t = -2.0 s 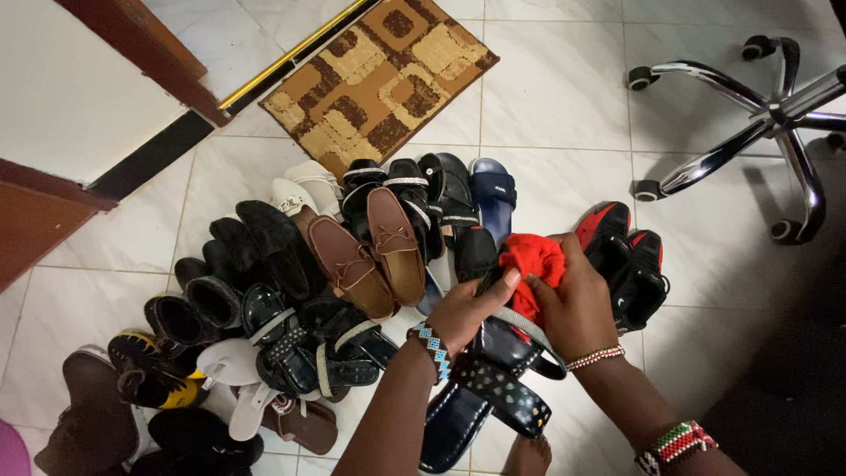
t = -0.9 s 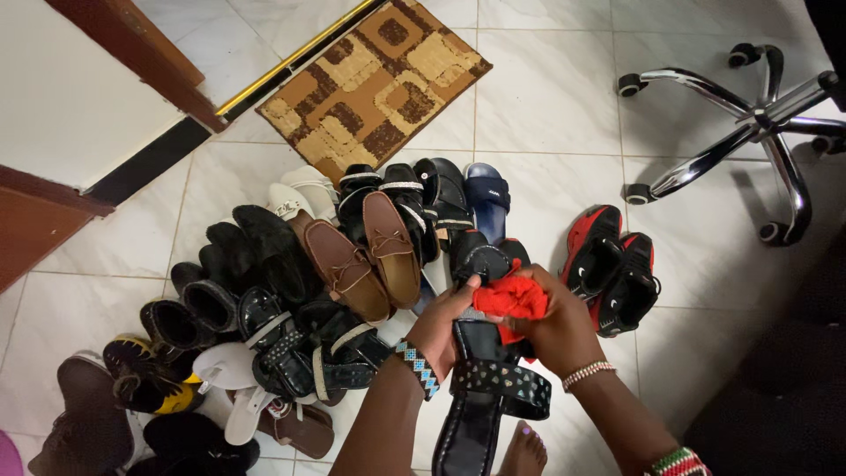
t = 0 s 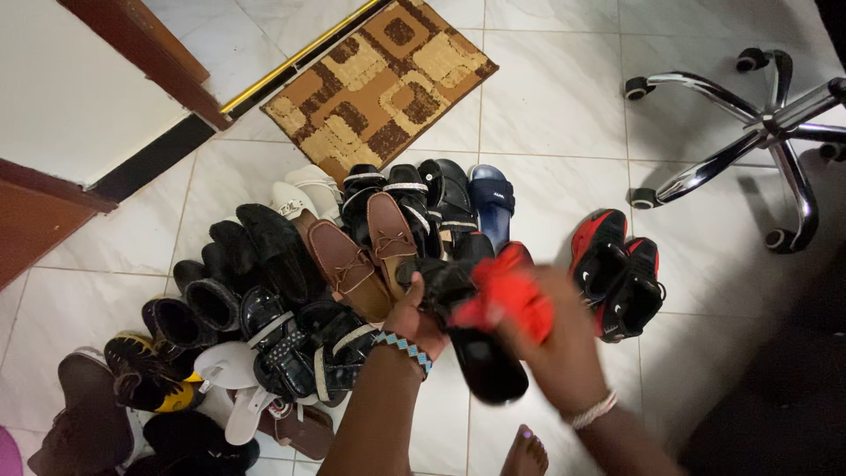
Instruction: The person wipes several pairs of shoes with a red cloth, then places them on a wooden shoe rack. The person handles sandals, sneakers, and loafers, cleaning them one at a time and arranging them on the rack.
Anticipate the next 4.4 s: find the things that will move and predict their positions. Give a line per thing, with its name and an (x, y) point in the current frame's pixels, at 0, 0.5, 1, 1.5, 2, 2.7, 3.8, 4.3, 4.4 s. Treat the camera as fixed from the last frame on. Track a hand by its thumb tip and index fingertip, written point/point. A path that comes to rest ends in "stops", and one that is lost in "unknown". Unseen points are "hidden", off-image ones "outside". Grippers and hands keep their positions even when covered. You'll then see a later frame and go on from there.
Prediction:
red cloth: (508, 294) (477, 291) (492, 320) (504, 338) (488, 328) (470, 347) outside outside outside
black sandal with studded strap: (465, 324) (498, 338) (440, 275) (421, 270) (385, 266) (347, 349) outside outside outside
left hand: (415, 269)/(449, 266) (457, 278)/(486, 275) (393, 239)/(424, 234) (384, 226)/(412, 224) (355, 267)/(378, 257) (376, 349)/(367, 345) outside outside outside
right hand: (497, 317)/(510, 282) (487, 320)/(481, 282) (491, 311)/(495, 299) (464, 311)/(463, 308) (453, 319)/(447, 304) (435, 331)/(428, 331) outside outside outside

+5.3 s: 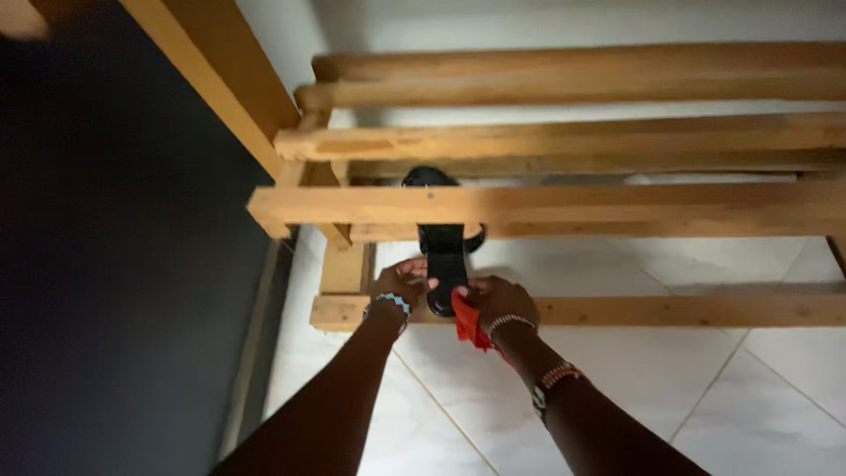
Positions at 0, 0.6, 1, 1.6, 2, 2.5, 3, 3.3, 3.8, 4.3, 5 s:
red cloth: (468, 320) (457, 321) (478, 374) outside outside hidden hidden hidden hidden hidden hidden
black sandal with studded strap: (443, 239) (429, 248) (458, 316) stops
left hand: (430, 284)/(427, 266) (422, 296)/(414, 279) (445, 310)/(440, 301) (684, 468)/outside outside unknown
right hand: (456, 290)/(466, 291) (440, 293)/(455, 284) (499, 325)/(487, 311) outside outside unknown

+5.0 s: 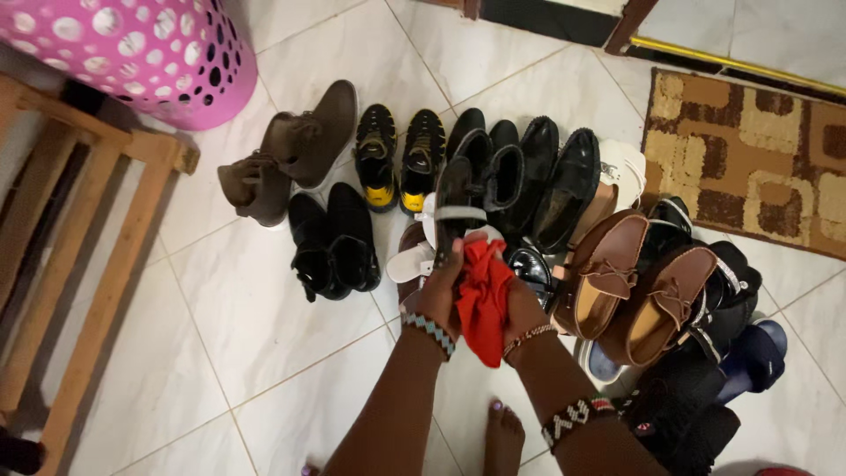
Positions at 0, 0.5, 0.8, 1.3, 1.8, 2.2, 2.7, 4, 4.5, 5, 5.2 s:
red cloth: (484, 294) (473, 225) (408, 217) (406, 230) (436, 245) (390, 248) (447, 267) (506, 204) (458, 186) (365, 249) (391, 225)
black sandal with studded strap: (457, 218) (414, 219) (399, 302) (409, 286) (386, 259) (385, 272) (382, 254) (458, 213) (429, 210) (382, 201) (407, 191)
left hand: (452, 243)/(484, 237) (412, 213)/(438, 209) (420, 259)/(442, 240) (360, 248)/(414, 226) (336, 244)/(397, 214) (331, 253)/(397, 221) (337, 262)/(383, 247) (400, 193)/(391, 195) (392, 175)/(421, 210) (335, 172)/(402, 173) (375, 185)/(417, 191)
right hand: (499, 268)/(478, 262) (496, 212)/(487, 201) (422, 226)/(434, 184) (420, 243)/(420, 206) (434, 250)/(430, 220) (395, 266)/(416, 214) (461, 260)/(438, 254) (480, 203)/(495, 195) (443, 204)/(445, 185) (370, 278)/(381, 246) (400, 265)/(397, 265)

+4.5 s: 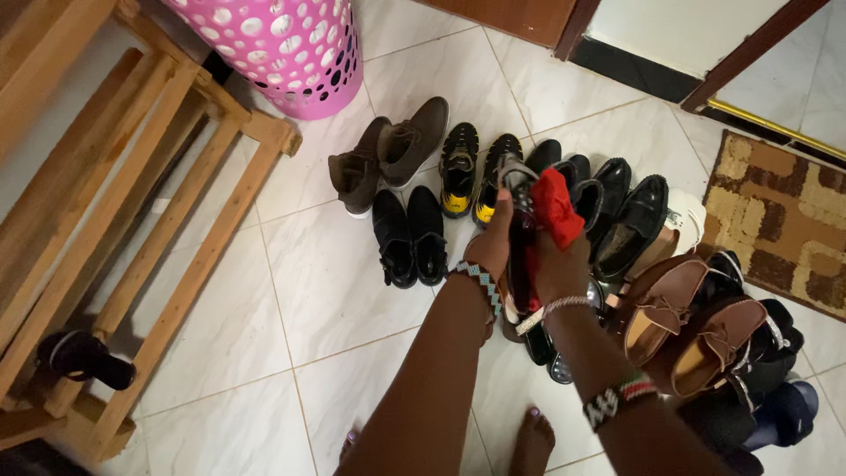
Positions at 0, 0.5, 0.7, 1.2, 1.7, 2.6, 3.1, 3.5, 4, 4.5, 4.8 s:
red cloth: (554, 209) (484, 246) (488, 232) (496, 220) (505, 192) (539, 154) (556, 16) (522, 64) (505, 86) (549, 182) (536, 212)
black sandal with studded strap: (520, 225) (483, 210) (504, 205) (509, 211) (512, 205) (546, 127) (574, 28) (558, 52) (544, 47) (524, 136) (515, 130)
left hand: (500, 189)/(504, 224) (452, 179)/(499, 189) (478, 195)/(507, 206) (486, 214)/(508, 212) (493, 199)/(505, 192) (500, 125)/(532, 126) outside/(574, 7) (504, 57)/(549, 68) (477, 55)/(541, 64) (489, 157)/(487, 150) (477, 190)/(478, 170)
right hand: (540, 222)/(540, 206) (489, 271)/(493, 247) (492, 267)/(484, 267) (507, 236)/(515, 211) (511, 219)/(517, 186) (548, 191)/(568, 161) (560, 55)/(567, 25) (527, 124)/(558, 79) (529, 165)/(535, 88) (558, 165)/(569, 167) (534, 196)/(539, 194)

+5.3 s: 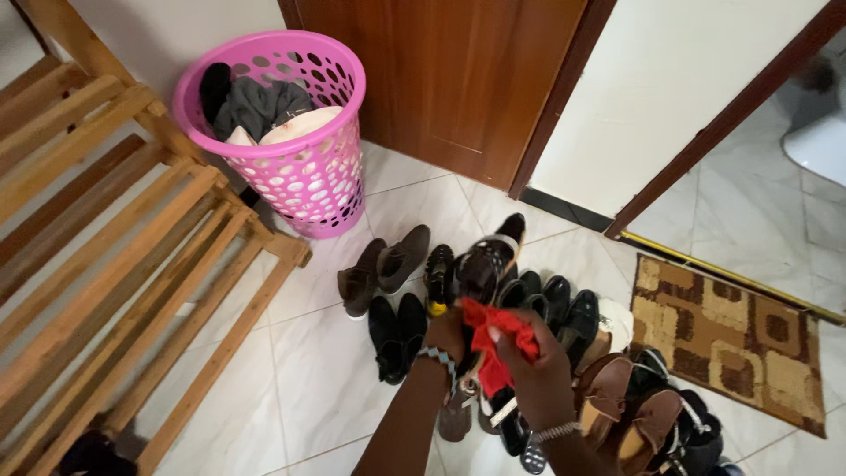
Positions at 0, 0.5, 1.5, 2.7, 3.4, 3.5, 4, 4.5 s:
red cloth: (498, 340) (541, 283) (568, 262) (499, 276) (490, 290) (491, 288) (524, 307) (424, 352)
black sandal with studded strap: (485, 271) (505, 287) (509, 312) (490, 314) (490, 319) (489, 322) (456, 275) (378, 291)
left hand: (470, 318)/(464, 310) (480, 304)/(479, 319) (498, 338)/(466, 319) (493, 325)/(471, 306) (483, 333)/(461, 318) (483, 333)/(461, 318) (448, 299)/(418, 291) (346, 309)/(353, 304)
right hand: (496, 330)/(494, 323) (539, 275)/(545, 271) (568, 260)/(579, 255) (482, 280)/(492, 271) (479, 300)/(484, 285) (478, 300)/(482, 286) (510, 309)/(525, 300) (408, 315)/(405, 313)

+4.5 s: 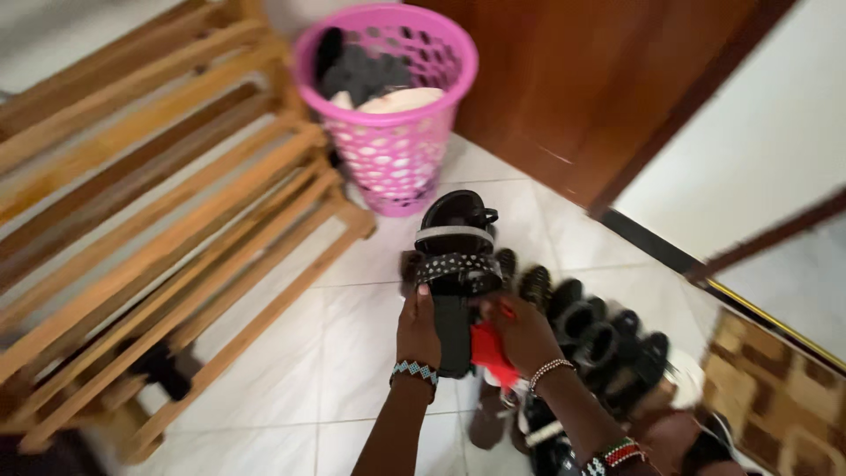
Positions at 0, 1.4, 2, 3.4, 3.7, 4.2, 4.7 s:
red cloth: (490, 350) (276, 418) (224, 425) (166, 389) (159, 393) (144, 407) (136, 398)
black sandal with studded strap: (456, 278) (133, 394) (89, 421) (40, 403) stops
left hand: (424, 288)/(428, 285) (222, 424)/(215, 417) (173, 440)/(166, 436) (121, 408)/(106, 410) (124, 405)/(110, 404) (120, 407)/(101, 401) (104, 417)/(120, 389)
right hand: (482, 309)/(478, 307) (236, 413)/(247, 399) (185, 432)/(198, 414) (132, 386)/(139, 377) (126, 389)/(128, 377) (117, 404)/(110, 376) (129, 366)/(127, 369)

